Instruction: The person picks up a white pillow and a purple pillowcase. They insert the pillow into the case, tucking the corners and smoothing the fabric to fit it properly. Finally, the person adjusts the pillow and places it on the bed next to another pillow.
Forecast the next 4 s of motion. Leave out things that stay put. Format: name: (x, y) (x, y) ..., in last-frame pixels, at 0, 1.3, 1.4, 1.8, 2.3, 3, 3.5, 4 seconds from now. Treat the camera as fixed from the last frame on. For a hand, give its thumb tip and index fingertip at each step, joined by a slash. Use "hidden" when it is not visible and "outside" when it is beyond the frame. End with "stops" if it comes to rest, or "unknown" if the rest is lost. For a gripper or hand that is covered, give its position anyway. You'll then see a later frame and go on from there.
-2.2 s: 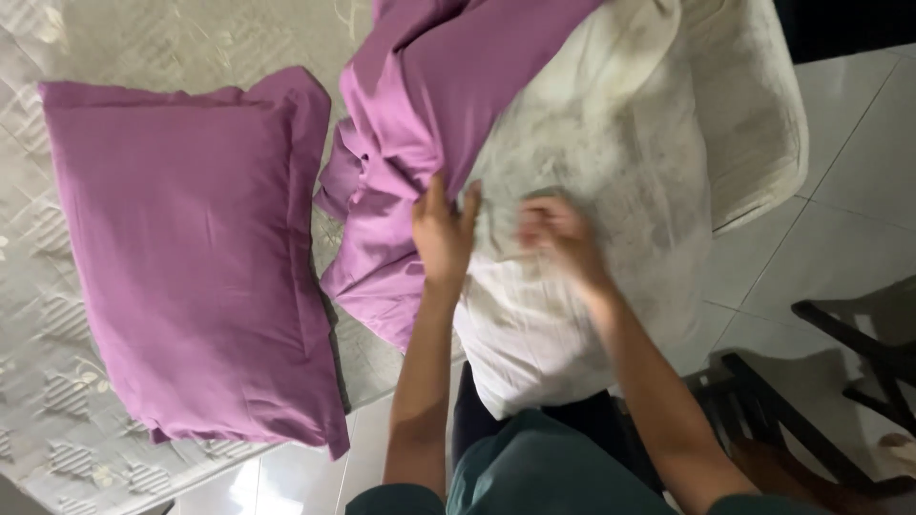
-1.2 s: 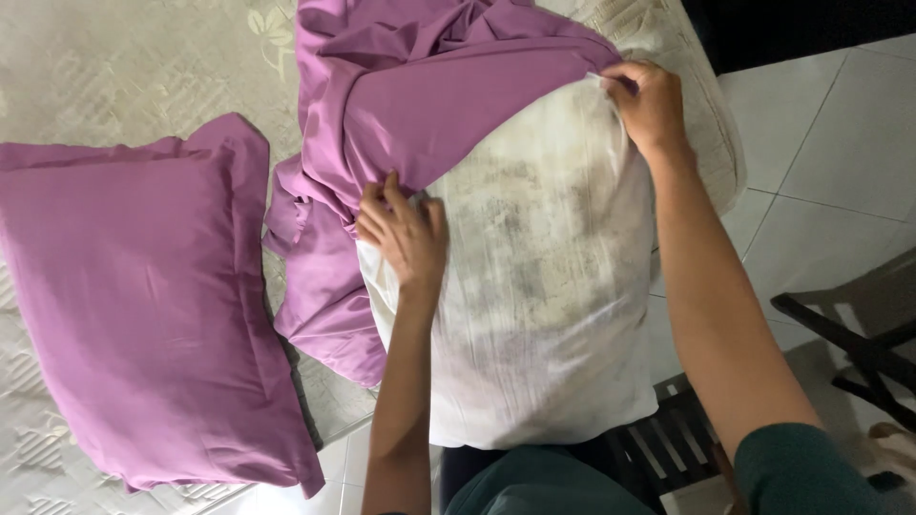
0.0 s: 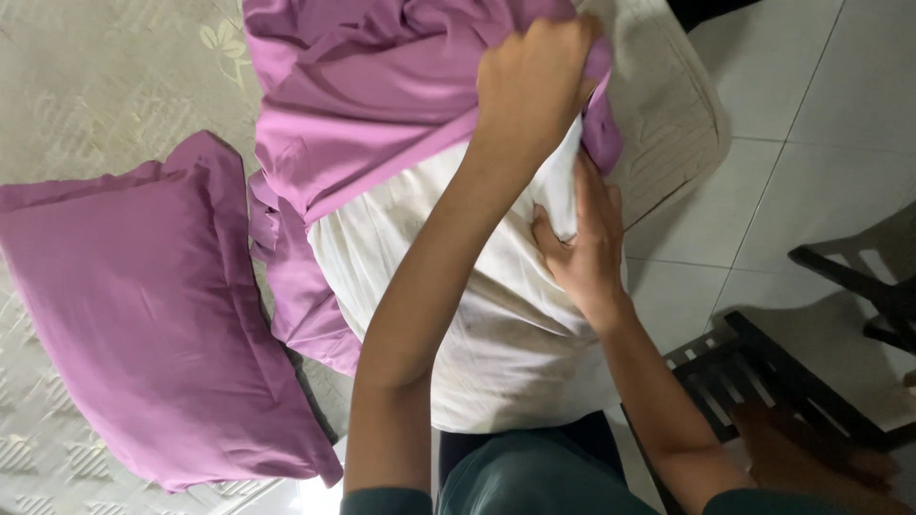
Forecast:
white pillow: (494, 272) (466, 310) (471, 310) (477, 312) (488, 307) (507, 304) (447, 421) (462, 433)
pink and dark purple pillowcase: (408, 86) (455, 130) (442, 130) (454, 129) (451, 135) (451, 114) (347, 210) (337, 220)
left hand: (578, 71)/(586, 42) (317, 160)/(307, 163) (331, 159)/(345, 178) (358, 248)/(379, 253) (379, 286)/(388, 300) (414, 272)/(366, 245) (411, 357)/(288, 295) (392, 334)/(332, 310)
right hand: (532, 214)/(569, 163) (519, 278)/(520, 270) (496, 259)/(501, 235) (436, 232)/(427, 228) (573, 210)/(561, 201) (579, 273)/(585, 270) (448, 463)/(432, 420) (436, 299)/(430, 288)

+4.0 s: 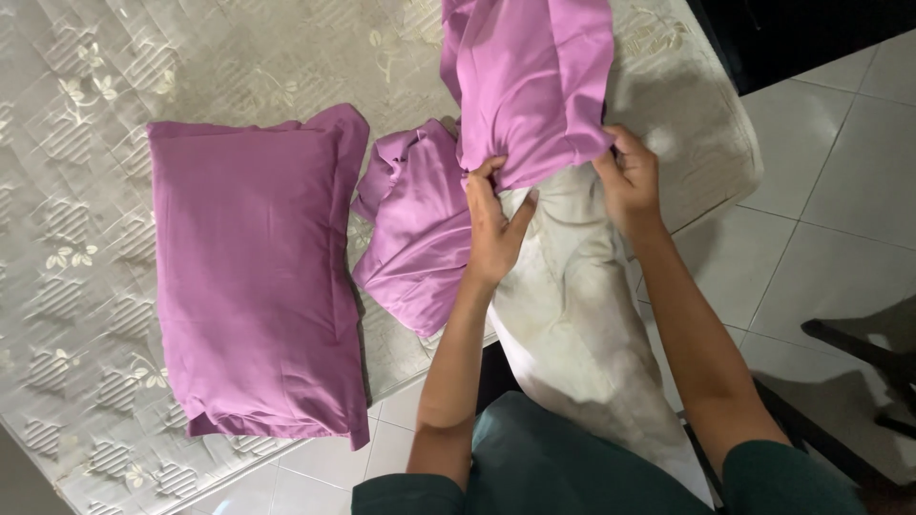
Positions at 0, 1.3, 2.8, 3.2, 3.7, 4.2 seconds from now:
white pillow: (572, 279) (633, 247) (584, 256) (564, 242) (593, 233) (585, 250)
pink and dark purple pillowcase: (532, 86) (627, 88) (603, 111) (628, 109) (626, 90) (618, 110)
left hand: (530, 198)/(501, 159) (588, 218)/(532, 190) (529, 172)/(505, 173) (500, 99)/(473, 104) (550, 105)/(528, 121) (515, 155)/(520, 144)
right hand: (582, 158)/(577, 151) (765, 204)/(750, 216) (709, 135)/(712, 159) (720, 213)/(705, 242) (621, 119)/(620, 95) (671, 138)/(663, 90)

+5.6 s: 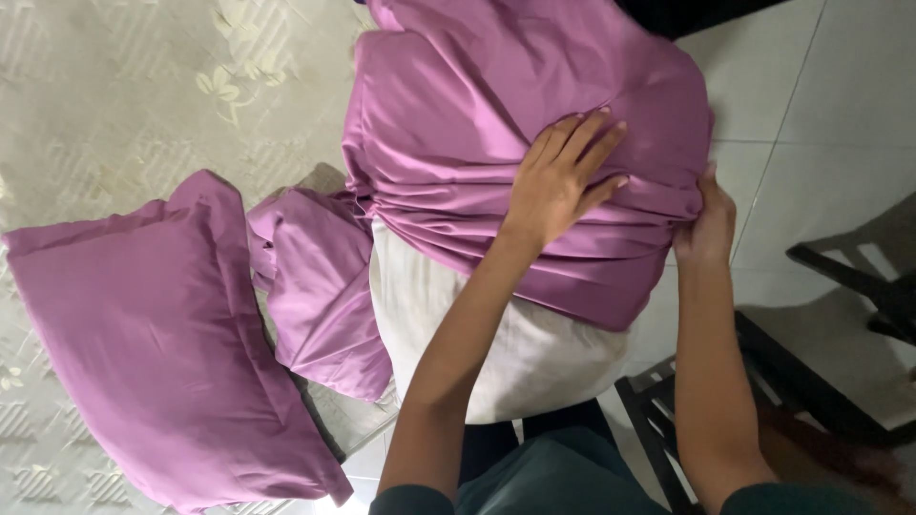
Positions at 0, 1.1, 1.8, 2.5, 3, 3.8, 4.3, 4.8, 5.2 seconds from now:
white pillow: (515, 336) (510, 327) (479, 345) (470, 338) (500, 326) (423, 482) (427, 514) outside (452, 464)
pink and dark purple pillowcase: (530, 150) (533, 155) (528, 161) (509, 171) (508, 150) (387, 302) (368, 355) (340, 390) (403, 313)
left hand: (620, 174)/(619, 132) (404, 130)/(405, 118) (403, 213)/(373, 167) (395, 221)/(387, 204) (409, 243)/(373, 215) (351, 392)/(350, 402) (394, 458)/(347, 432) (392, 474)/(363, 480) (442, 383)/(434, 377)
right hand: (709, 165)/(685, 178) (586, 238)/(611, 198) (458, 142)/(485, 97) (495, 287)/(500, 283) (639, 264)/(640, 265) (443, 453)/(426, 426) (437, 473)/(437, 453) (446, 504)/(455, 471) (487, 488)/(485, 475)

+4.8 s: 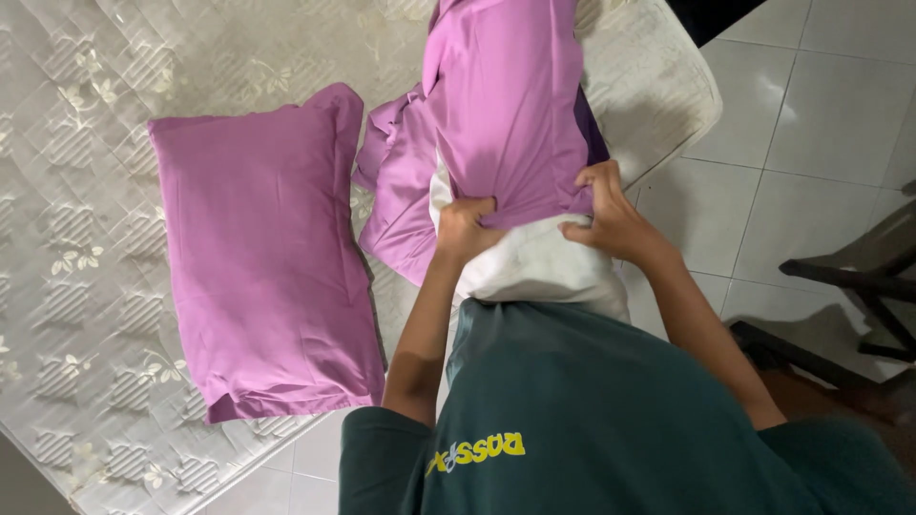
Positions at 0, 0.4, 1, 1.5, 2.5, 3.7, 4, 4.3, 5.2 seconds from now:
white pillow: (537, 257) (544, 258) (549, 178) (563, 167) (570, 161) (608, 174) (609, 177) (574, 161) (575, 199)
pink and dark purple pillowcase: (508, 107) (539, 97) (594, 55) (612, 49) (601, 49) (623, 50) (629, 56) (636, 61) (609, 72)
left hand: (511, 224)/(489, 223) (532, 212)/(529, 201) (600, 207)/(605, 204) (496, 15)/(477, 40) (496, 85)/(505, 105) (699, 63)/(702, 38) (692, 79)/(691, 83) (671, 127)/(667, 135) (510, 122)/(514, 138)
right hand: (561, 231)/(577, 187) (591, 228)/(586, 228) (625, 98)/(639, 64) (633, 142)/(649, 154) (620, 49)/(627, 29) (738, 60)/(723, 67) (723, 91)/(714, 112) (702, 107)/(725, 66) (598, 84)/(618, 27)

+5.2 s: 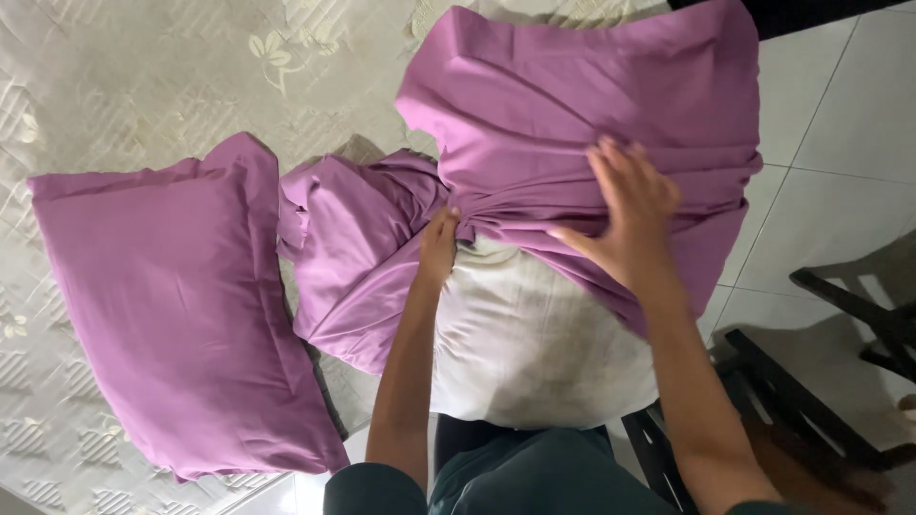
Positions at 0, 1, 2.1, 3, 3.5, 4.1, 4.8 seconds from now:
white pillow: (537, 315) (538, 356) (426, 476) (413, 489) (412, 469) (413, 463) (422, 503)
pink and dark purple pillowcase: (587, 143) (582, 187) (385, 317) (349, 309) (360, 305) (325, 353) (341, 378)
left hand: (457, 212)/(465, 224) (459, 307)/(429, 274) (389, 401)/(368, 417) (384, 415)/(365, 415) (365, 350)/(363, 341) (416, 464)/(313, 423) (391, 498)/(347, 468)
right hand: (555, 227)/(584, 154) (639, 341)/(625, 358) (433, 298)/(466, 292) (395, 293)/(439, 284) (417, 412)/(418, 393) (427, 378)/(409, 369) (457, 447)/(424, 429)

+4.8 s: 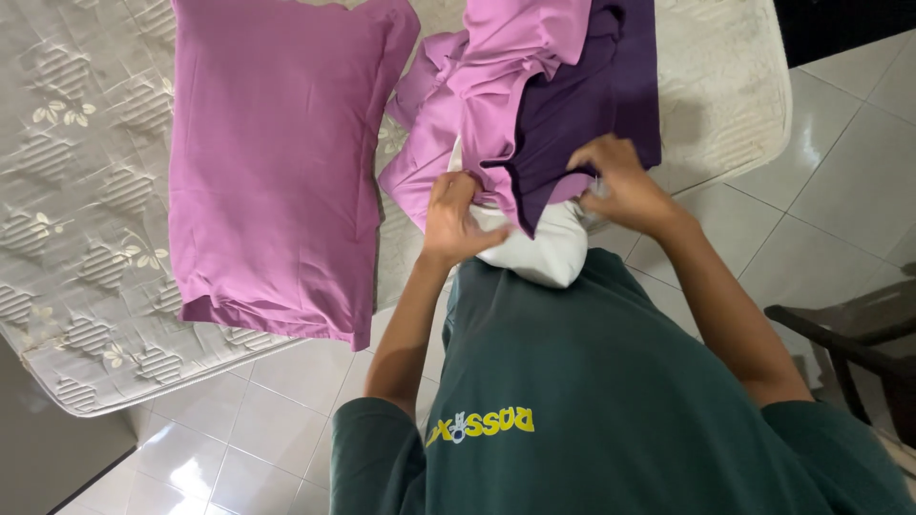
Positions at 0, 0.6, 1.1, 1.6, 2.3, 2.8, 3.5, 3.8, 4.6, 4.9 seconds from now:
white pillow: (541, 246) (532, 236) (523, 213) (542, 187) (571, 166) (575, 174) (598, 170) (601, 182) (553, 230) (564, 182)
pink and dark purple pillowcase: (530, 100) (532, 107) (579, 53) (585, 40) (601, 4) outside outside outside (607, 64) (614, 39)
left hand: (519, 232)/(486, 201) (503, 213)/(494, 214) (403, 211)/(410, 209) (555, 125)/(538, 82) (562, 137)/(537, 75) (512, 136)/(507, 128) (645, 85)/(608, 76) (633, 125)/(600, 118) (540, 144)/(521, 125) (530, 92)/(532, 84)
right hand: (585, 204)/(573, 170) (560, 220)/(543, 201) (556, 165)/(537, 161) (566, 139)/(565, 136) (645, 152)/(629, 184) (548, 154)/(582, 176) (677, 59)/(674, 37) (666, 86)/(668, 85) (603, 184)/(600, 208) (658, 103)/(666, 90)

